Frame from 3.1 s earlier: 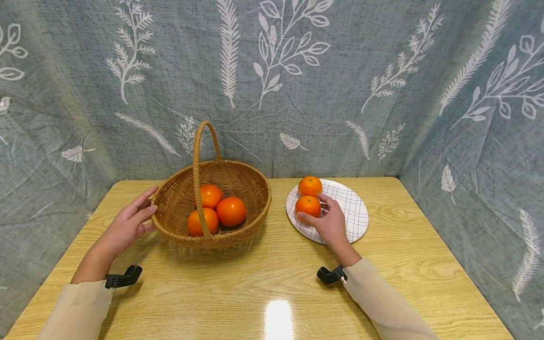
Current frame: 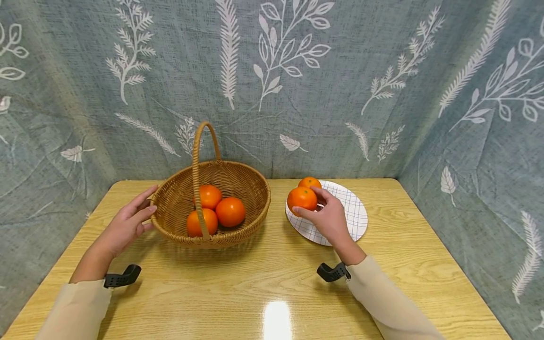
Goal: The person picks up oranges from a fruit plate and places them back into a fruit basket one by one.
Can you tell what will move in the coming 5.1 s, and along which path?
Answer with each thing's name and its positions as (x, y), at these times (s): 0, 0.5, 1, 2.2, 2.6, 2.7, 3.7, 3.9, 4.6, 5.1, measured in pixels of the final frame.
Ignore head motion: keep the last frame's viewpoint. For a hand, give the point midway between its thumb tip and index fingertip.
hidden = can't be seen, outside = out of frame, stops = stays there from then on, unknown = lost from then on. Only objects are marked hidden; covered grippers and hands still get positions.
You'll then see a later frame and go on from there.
orange: (302, 200) (295, 191) (284, 183) (242, 164) (234, 164) (232, 166) (229, 182) stops
right hand: (290, 196) (283, 188) (273, 179) (232, 161) (223, 163) (221, 165) (219, 182) (220, 179) (222, 180) (224, 182)

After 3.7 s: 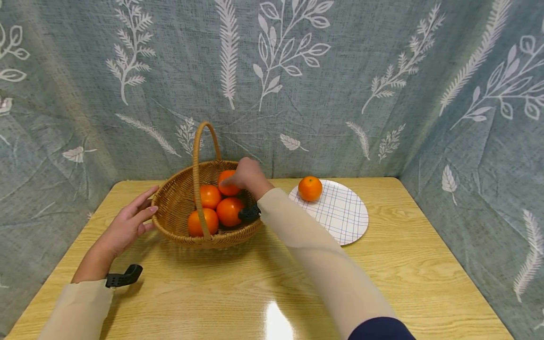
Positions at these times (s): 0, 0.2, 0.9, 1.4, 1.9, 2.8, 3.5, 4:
right hand: (220, 181) (220, 179) (222, 180) (224, 181) (241, 167) (287, 174) (300, 177) (299, 180)

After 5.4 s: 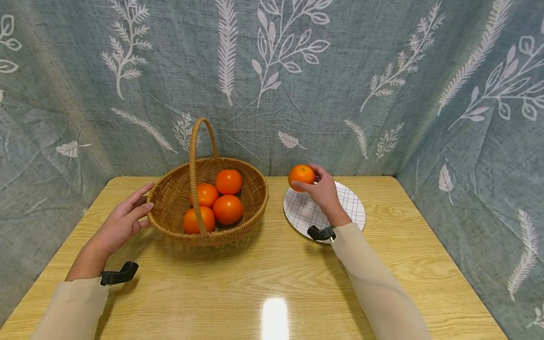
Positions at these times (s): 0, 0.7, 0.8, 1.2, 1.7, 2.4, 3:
orange: (302, 178) (282, 171) (278, 171) (256, 179) (233, 191) (224, 211) (221, 222)
right hand: (289, 173) (270, 166) (266, 167) (245, 175) (222, 189) (212, 206) (214, 224)

